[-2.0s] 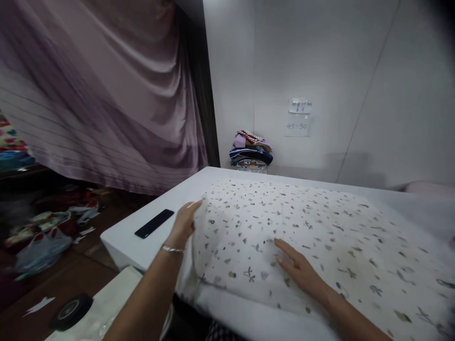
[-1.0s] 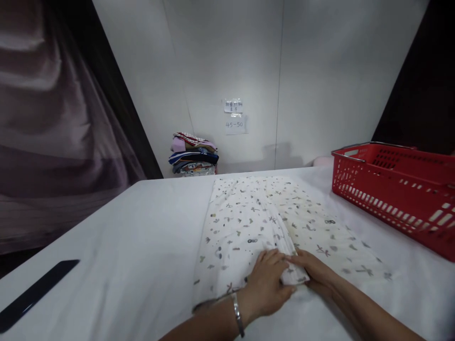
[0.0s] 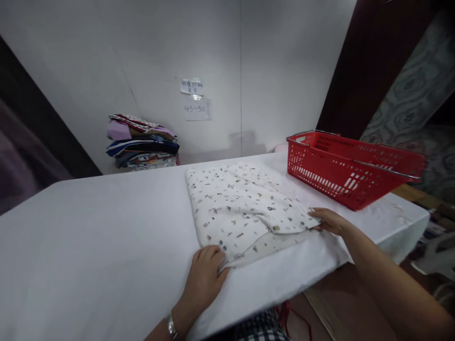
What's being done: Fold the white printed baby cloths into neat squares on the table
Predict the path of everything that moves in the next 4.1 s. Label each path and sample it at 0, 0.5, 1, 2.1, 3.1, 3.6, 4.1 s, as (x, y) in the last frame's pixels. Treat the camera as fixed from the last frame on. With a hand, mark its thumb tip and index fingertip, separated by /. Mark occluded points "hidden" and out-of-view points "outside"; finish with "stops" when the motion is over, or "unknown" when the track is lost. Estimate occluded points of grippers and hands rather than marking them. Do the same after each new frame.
white printed baby cloth: (245, 207) (246, 204) (245, 200) (241, 209) (238, 210) (214, 230) (217, 137)
left hand: (225, 269)/(227, 259) (230, 258)/(232, 258) (212, 255)/(223, 252) (203, 279)/(207, 279) (163, 268)/(162, 259) (95, 291)/(109, 279) (129, 76)/(142, 107)
right hand: (307, 214)/(308, 212) (306, 200)/(308, 200) (308, 173)/(310, 176) (316, 222)/(324, 224) (314, 214)/(310, 203) (299, 251)/(295, 253) (288, 99)/(284, 98)

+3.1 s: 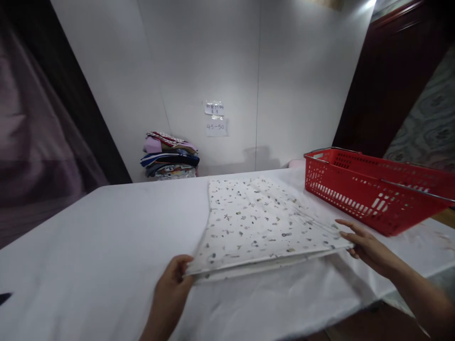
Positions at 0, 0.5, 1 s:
white printed baby cloth: (259, 223) (237, 240) (243, 153)
left hand: (190, 272)/(189, 263) (133, 285)/(144, 277) (180, 106)/(184, 128)
right hand: (340, 233)/(335, 221) (327, 271)/(322, 274) (309, 121)/(306, 120)

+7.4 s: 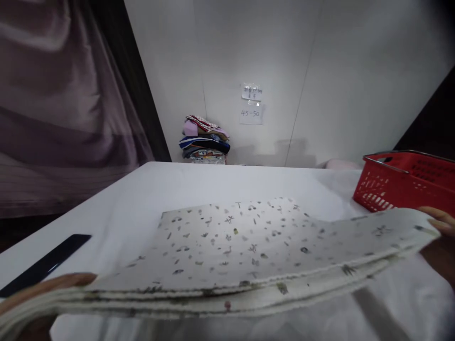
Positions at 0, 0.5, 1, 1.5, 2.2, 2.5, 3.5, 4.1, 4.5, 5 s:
white printed baby cloth: hidden (238, 161) (260, 177) (252, 226) (254, 229) stops

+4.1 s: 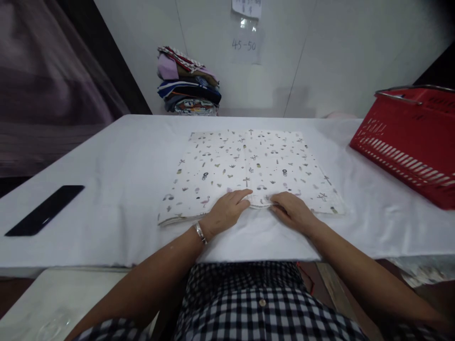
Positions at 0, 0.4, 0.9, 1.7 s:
left hand: (241, 204)/(248, 206) (253, 207)/(252, 203) (253, 203)/(250, 206) (250, 209)/(253, 206)

